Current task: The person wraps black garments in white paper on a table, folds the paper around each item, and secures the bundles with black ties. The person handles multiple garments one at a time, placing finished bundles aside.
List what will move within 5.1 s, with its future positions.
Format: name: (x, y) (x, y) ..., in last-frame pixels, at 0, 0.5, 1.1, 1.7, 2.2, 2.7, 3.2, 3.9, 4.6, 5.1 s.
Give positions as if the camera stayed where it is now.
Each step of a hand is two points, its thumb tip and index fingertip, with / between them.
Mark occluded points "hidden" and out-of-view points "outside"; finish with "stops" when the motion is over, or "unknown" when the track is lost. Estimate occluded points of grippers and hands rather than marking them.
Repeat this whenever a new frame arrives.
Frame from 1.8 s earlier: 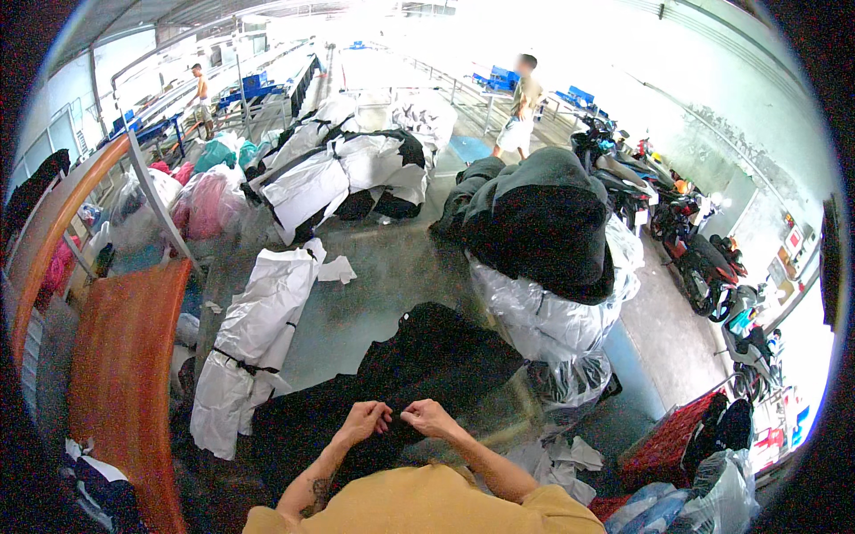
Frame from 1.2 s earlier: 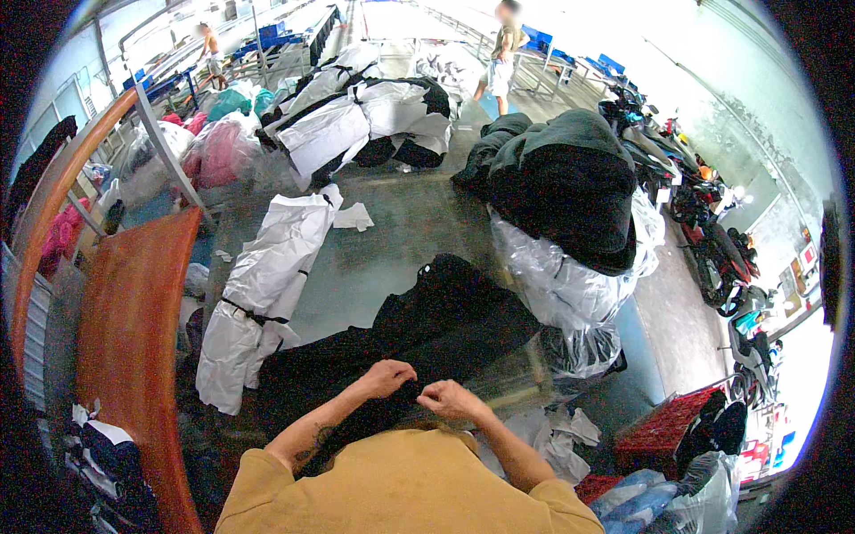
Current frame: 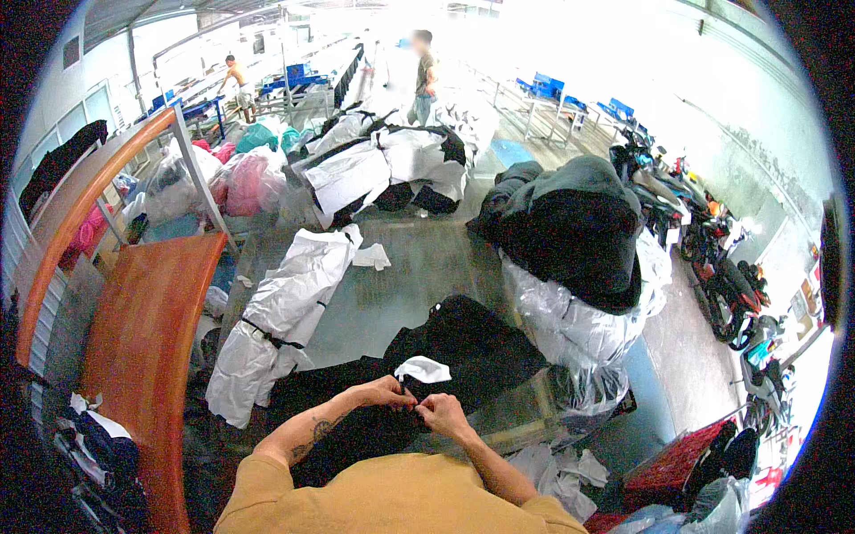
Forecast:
large black fabric bundle: (401, 380) (402, 376) (402, 377) (402, 383) (394, 402) (388, 399) (449, 231) (469, 177) stops
narrow black fabric bundle: (271, 326) (271, 326) (271, 326) (271, 326) (271, 326) (271, 326) (271, 326) (271, 326) (293, 339) (385, 389)
crumpled white wrapping paper: (274, 320) (274, 320) (274, 320) (274, 320) (274, 320) (274, 320) (274, 320) (274, 320) (303, 329) (403, 400)
left hand: (415, 403)/(410, 408) (407, 405)/(405, 400) (403, 404)/(406, 399) (398, 404)/(402, 400) (291, 429)/(253, 425) (291, 436)/(307, 443) (389, 294)/(412, 287) (417, 294)/(399, 262) (304, 365)/(275, 335) (391, 423)/(353, 389)
right hand: (416, 408)/(422, 405) (415, 415)/(418, 415) (419, 402)/(413, 401) (423, 402)/(418, 399) (487, 410)/(489, 417) (453, 382)/(464, 376) (517, 157)/(543, 147) (492, 384)/(506, 357) (447, 370)/(447, 338) (416, 384)/(426, 385)

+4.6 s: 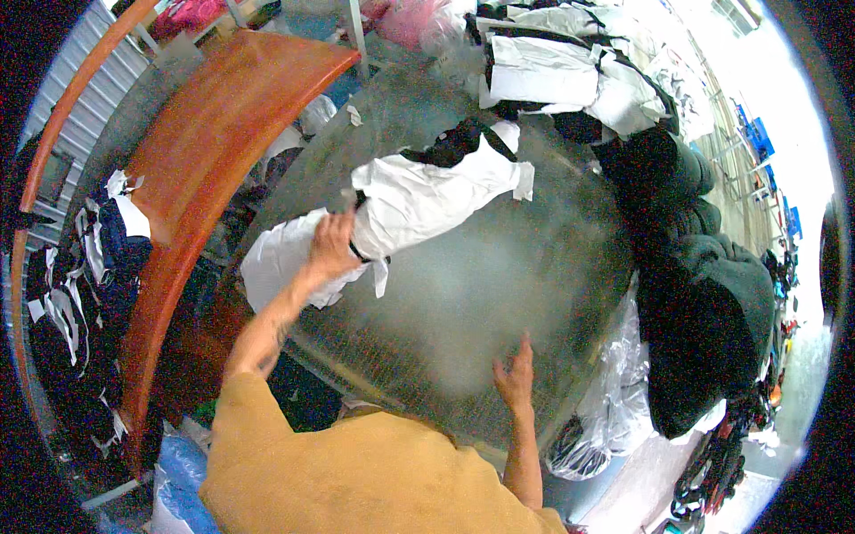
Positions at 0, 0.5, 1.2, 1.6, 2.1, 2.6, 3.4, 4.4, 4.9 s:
narrow black fabric bundle: (367, 220) (428, 330) (431, 344) (425, 344) (429, 341) (437, 332) (420, 362) (430, 345) (428, 352)
crumpled white wrapping paper: (387, 214) (436, 349) (448, 364) (470, 355) (473, 371) (475, 362) (458, 396) (513, 466) (506, 481)
left hand: (363, 255)/(349, 206) (406, 373)/(395, 320) (405, 347)/(410, 300) (409, 381)/(405, 333) (399, 380)/(391, 333) (397, 369)/(421, 341) (361, 355)/(396, 325) (396, 338)/(409, 321) (305, 257)/(301, 253)
right hand: (497, 360)/(524, 334) (460, 351)/(469, 347) (467, 378)/(509, 372) (432, 350)/(441, 326) (511, 349)/(519, 330) (491, 358)/(485, 336) (454, 361)/(457, 352) (532, 422)/(538, 420) (499, 405)/(512, 390)

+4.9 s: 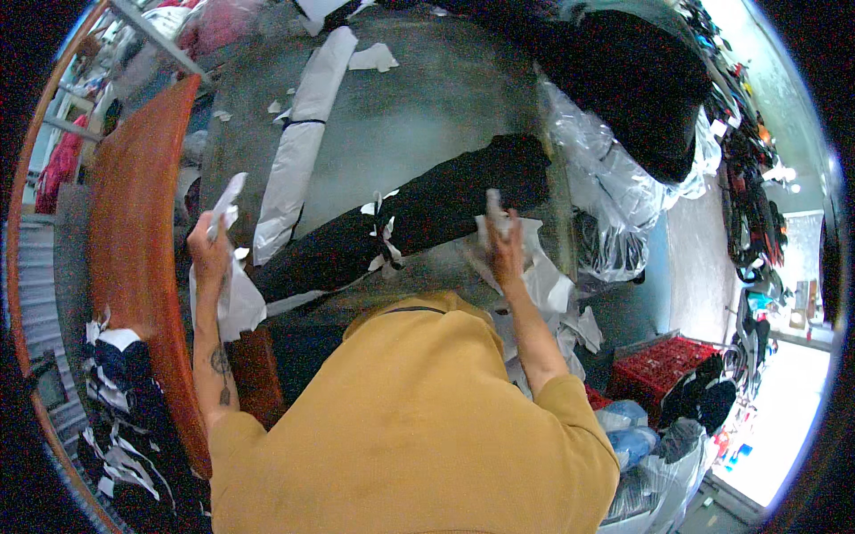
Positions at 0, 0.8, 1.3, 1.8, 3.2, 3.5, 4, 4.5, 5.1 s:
narrow black fabric bundle: (385, 230) (385, 230) (393, 241) (401, 235) (405, 233) (401, 230) (397, 232) (399, 232) (388, 215)
crumpled white wrapping paper: (528, 267) (551, 328) (536, 336) stops
left hand: (232, 217)/(230, 220) (501, 274)/(508, 226) (389, 266)/(366, 226) (402, 259)/(394, 212) (378, 240)/(388, 234) (371, 237)/(376, 231) (386, 234)/(380, 230) (373, 223)/(373, 213) (378, 218)/(383, 215)
right hand: (497, 239)/(495, 215) (563, 353)/(577, 338) (552, 287)/(578, 272) (408, 240)/(409, 227) (400, 244)/(406, 233) (401, 234)/(405, 229) (395, 237)/(399, 230) (433, 226)/(427, 227) (396, 230)/(404, 221)

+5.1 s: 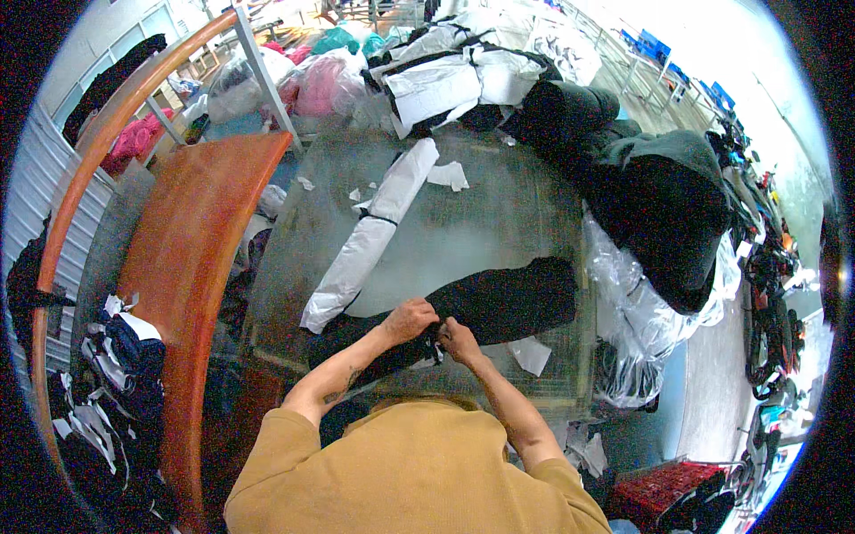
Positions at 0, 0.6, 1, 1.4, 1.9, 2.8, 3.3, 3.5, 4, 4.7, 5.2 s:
long white paper strip: hidden hidden hidden (444, 361) (443, 363) (441, 354) (441, 354) (441, 354) (439, 356) (439, 345) (434, 341)
left hand: (429, 321)/(434, 320) (429, 352)/(428, 340) (422, 344)/(426, 331) (421, 345)/(434, 323) (417, 352)/(431, 330) (420, 347)/(424, 331) (415, 323)/(412, 312) (417, 327)/(409, 315) (416, 363)/(416, 361) (426, 347)/(418, 345) (425, 342)/(418, 340)
right hand: (440, 336)/(449, 329) (439, 330)/(448, 324) (465, 348)/(463, 343) (483, 362)/(483, 362) (449, 328)/(460, 330) (438, 330)/(445, 330) (475, 313)/(474, 315) (515, 331)/(511, 326) (435, 356)/(446, 348) (437, 350)/(441, 346) (429, 350)/(432, 348)

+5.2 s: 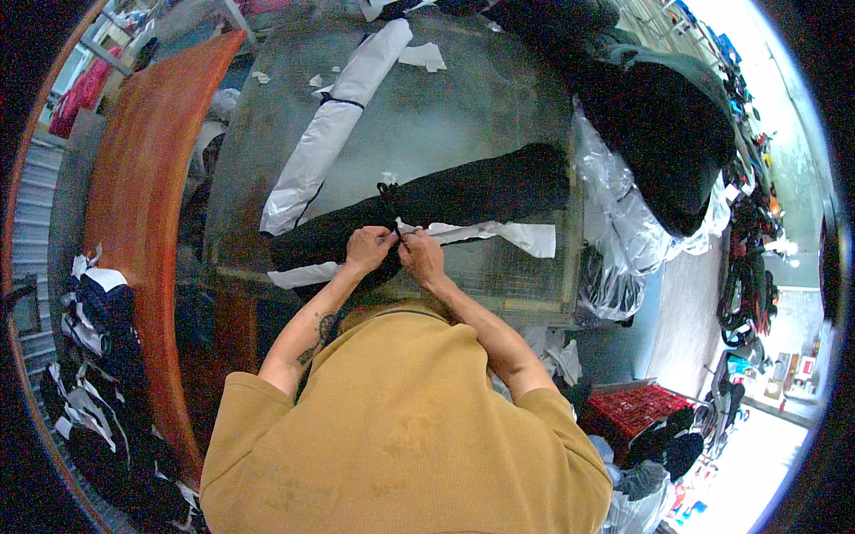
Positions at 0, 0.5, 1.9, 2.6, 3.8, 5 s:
narrow black fabric bundle: (401, 214) (398, 209) (417, 202) (407, 203) (411, 201) (438, 203)
long white paper strip: (407, 234) (404, 227) (428, 232) (421, 230) (418, 227) (550, 295)
left hand: (397, 235)/(390, 233) (391, 229)/(384, 229) (423, 252)/(429, 229) (390, 239)/(384, 232) (389, 246)/(387, 236) (433, 255)/(445, 243)
right hand: (402, 244)/(405, 242) (409, 226)/(417, 228) (522, 329)/(533, 320) (433, 236)/(442, 230) (429, 235)/(434, 232) (514, 325)/(540, 315)

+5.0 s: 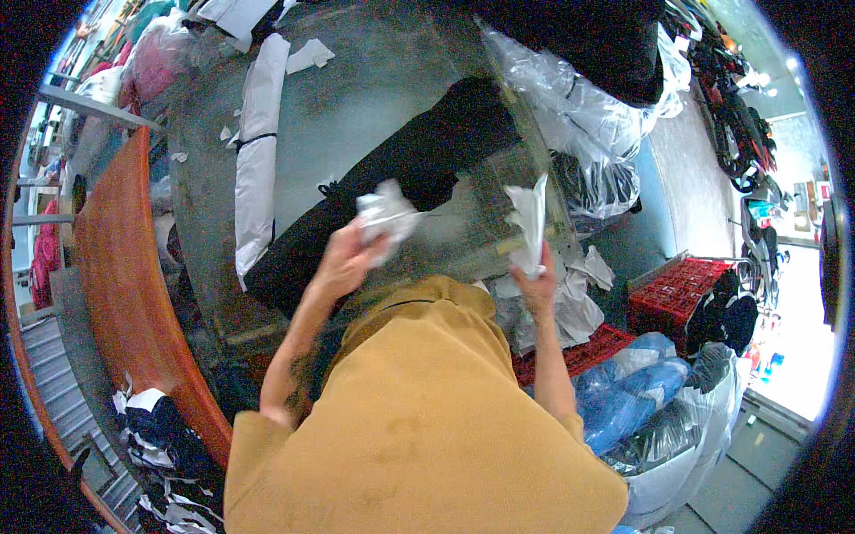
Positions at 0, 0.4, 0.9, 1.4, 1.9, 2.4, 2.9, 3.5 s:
narrow black fabric bundle: (358, 198) (358, 198) (392, 196) (377, 117) outside outside outside hidden
slim paper-wrapped navy fabric bundle: (258, 155) (258, 155) (258, 155) (258, 155) (258, 155) (281, 164) (319, 212) (364, 249)
long white paper strip: (529, 224) (570, 269) hidden hidden hidden hidden hidden hidden
left hand: (390, 243)/(397, 225) (406, 233)/(392, 187) (282, 288)/(267, 292) (306, 248)/(320, 234) (347, 3)/(323, 9) (297, 212)/(270, 192) (306, 278)/(296, 249) (351, 273)/(331, 239)
right hand: (514, 265)/(536, 244) (546, 294)/(572, 283) (431, 170)/(446, 166) (411, 40)/(423, 29) (528, 34)/(553, 4) (496, 180)/(511, 146) (397, 216)/(389, 176) (400, 249)/(385, 216)

